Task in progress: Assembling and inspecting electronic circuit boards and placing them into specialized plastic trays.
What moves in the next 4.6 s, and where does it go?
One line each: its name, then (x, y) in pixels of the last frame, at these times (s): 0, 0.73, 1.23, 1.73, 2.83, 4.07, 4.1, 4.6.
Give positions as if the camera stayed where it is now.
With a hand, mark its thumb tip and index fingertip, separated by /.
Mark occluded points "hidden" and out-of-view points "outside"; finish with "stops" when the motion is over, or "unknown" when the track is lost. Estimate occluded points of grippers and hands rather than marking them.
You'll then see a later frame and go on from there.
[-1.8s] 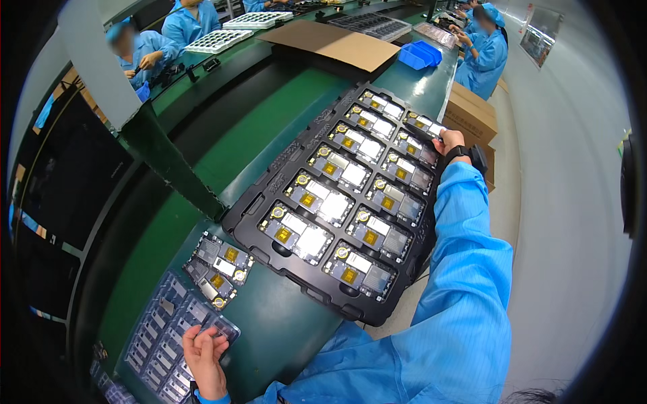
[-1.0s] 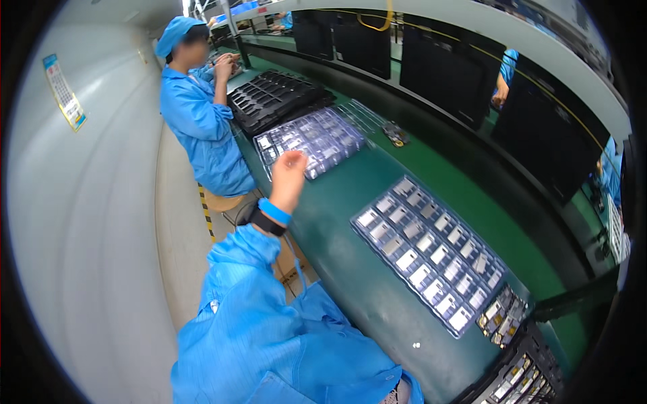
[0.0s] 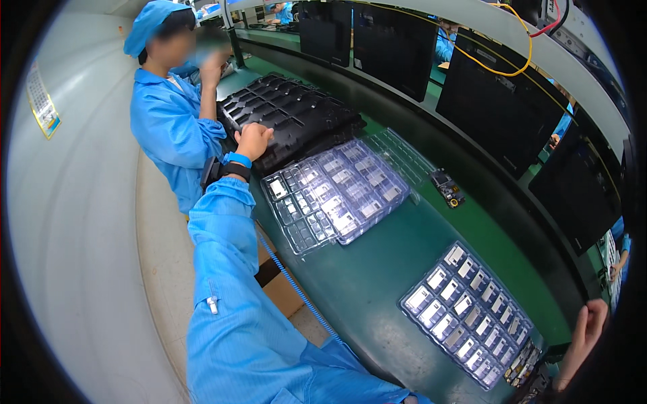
empty black plastic tray: (283, 113) (283, 110) (389, 146) (503, 337) hidden hidden hidden outside
left hand: (276, 137)/(269, 138) (284, 141)/(289, 127) (359, 223)/(371, 195) (280, 135)/(288, 145) outside outside/(484, 398) outside/(484, 398) outside/(476, 395)
right hand: (587, 310)/(590, 308) (351, 186)/(352, 187) (376, 180)/(385, 173) (535, 395)/(537, 384) unknown

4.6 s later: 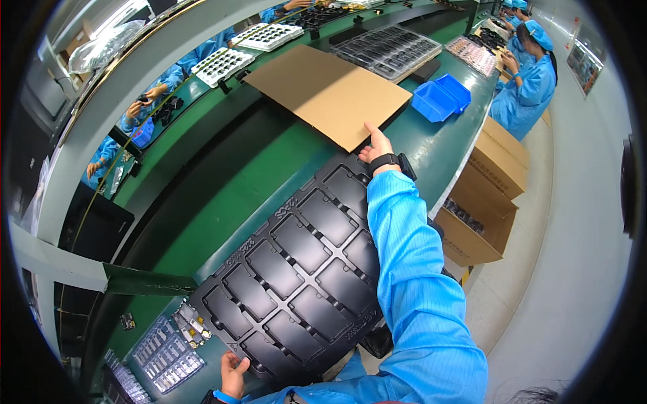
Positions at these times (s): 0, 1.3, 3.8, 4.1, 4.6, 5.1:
empty black plastic tray: (298, 278) (305, 278) (303, 280) (301, 277) (318, 271) (303, 264)
cardboard-topped black tray: (329, 96) (461, 116) hidden hidden hidden hidden
left hand: (246, 361)/(234, 352) (258, 350)/(252, 355) (264, 343)/(258, 348) (261, 344)/(250, 343) (279, 346)/(265, 344) (261, 332)/(249, 330)
right hand: (365, 119)/(373, 134) (547, 209)/(532, 195) (412, 261)/(401, 272) (443, 211)/(458, 203) (423, 190)/(429, 178) (411, 190)/(421, 175)

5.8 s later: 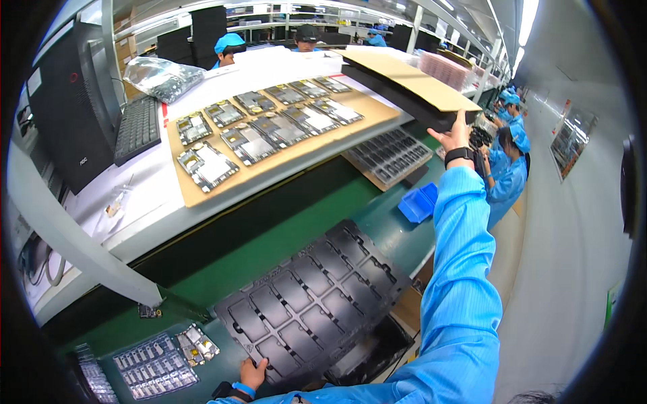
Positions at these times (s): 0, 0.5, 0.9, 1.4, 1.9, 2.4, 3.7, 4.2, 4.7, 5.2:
empty black plastic tray: (311, 303) (304, 304) (282, 317) (282, 317) (282, 317) (282, 317) (321, 307) (319, 306) (321, 302) (324, 291)
circuit board with yellow patches: (150, 310) (150, 310) (150, 310) (161, 301) (161, 367) (194, 398) stops
left hand: (266, 361)/(253, 360) (274, 356)/(259, 353) (246, 386)/(238, 385) outside outside outside (261, 366)/(250, 362) (269, 370)/(256, 366) (243, 360)/(234, 354) (253, 362)/(237, 354)
right hand: (464, 107)/(453, 114) (442, 133)/(436, 133) (211, 340)/(205, 333) (174, 302)/(175, 285) (175, 365)/(172, 353) outside/(212, 397) (393, 263)/(395, 256) (394, 267)/(397, 256) (395, 242)/(395, 232) (404, 246)/(406, 237)

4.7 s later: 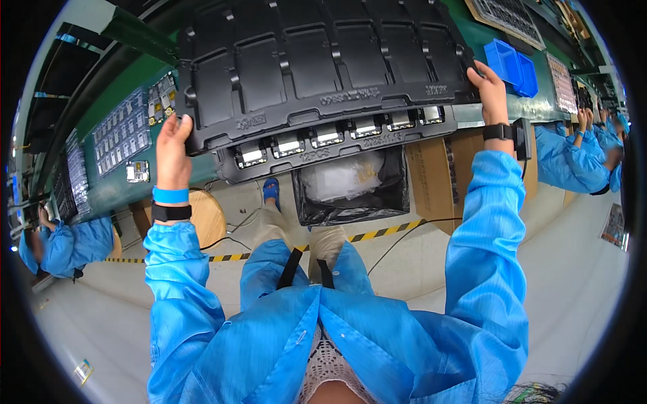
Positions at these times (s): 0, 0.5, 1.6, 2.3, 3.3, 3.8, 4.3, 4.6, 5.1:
empty black plastic tray: (323, 66) (334, 47) (401, 27) (330, 90) (340, 52) (327, 87) (327, 86) (325, 82) (307, 87)
left hand: (186, 118)/(185, 110) (197, 124)/(189, 110) (259, 115)/(265, 112) (225, 162)/(230, 123) (206, 104)/(201, 86) (225, 144)/(207, 136) (220, 132)/(203, 133) (222, 134)/(215, 150) (232, 139)/(220, 148)
right hand: (467, 71)/(471, 63) (476, 82)/(482, 79) (471, 166)/(472, 141) (466, 154)/(447, 135) (468, 101)/(447, 92) (447, 120)/(457, 117) (442, 100)/(450, 100) (445, 104)/(449, 107) (447, 102)/(454, 110)

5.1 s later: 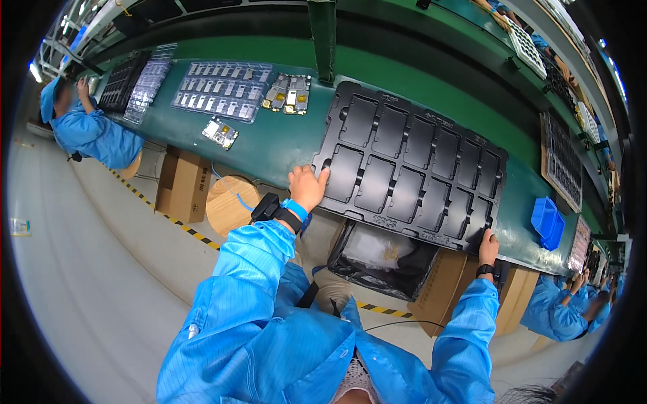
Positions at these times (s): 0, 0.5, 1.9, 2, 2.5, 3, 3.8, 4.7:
empty black plastic tray: (409, 170) (413, 171) (417, 172) (418, 172) (418, 173) (415, 176) (429, 162) (425, 225)
left hand: (326, 170)/(307, 169) (323, 164)/(305, 163) (321, 148)/(305, 143) (322, 152)/(306, 143) (321, 140)/(307, 142) (317, 135)/(290, 130) (335, 119)/(322, 118) (419, 138)/(419, 118)
right hand: (487, 229)/(488, 236) (485, 227)/(493, 239) (490, 220)/(499, 222) (489, 224)/(497, 225) (491, 216)/(495, 221) (488, 206)/(492, 212) (507, 211)/(506, 215) (381, 330)/(382, 329)

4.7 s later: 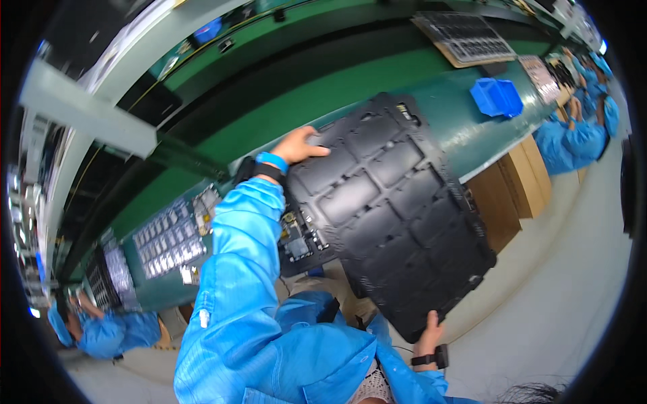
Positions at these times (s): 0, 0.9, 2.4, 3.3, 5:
empty black plastic tray: (394, 212) (333, 201) (310, 186) (360, 183) (350, 181)
left hand: (328, 153)/(317, 134) (259, 125)/(261, 117) (252, 221)/(250, 211) (306, 147)/(304, 128) (268, 246)/(254, 241)
right hand: (435, 311)/(438, 307) (339, 314)/(335, 291) (358, 223)/(363, 214) (352, 238)/(356, 243) (449, 189)/(443, 196)

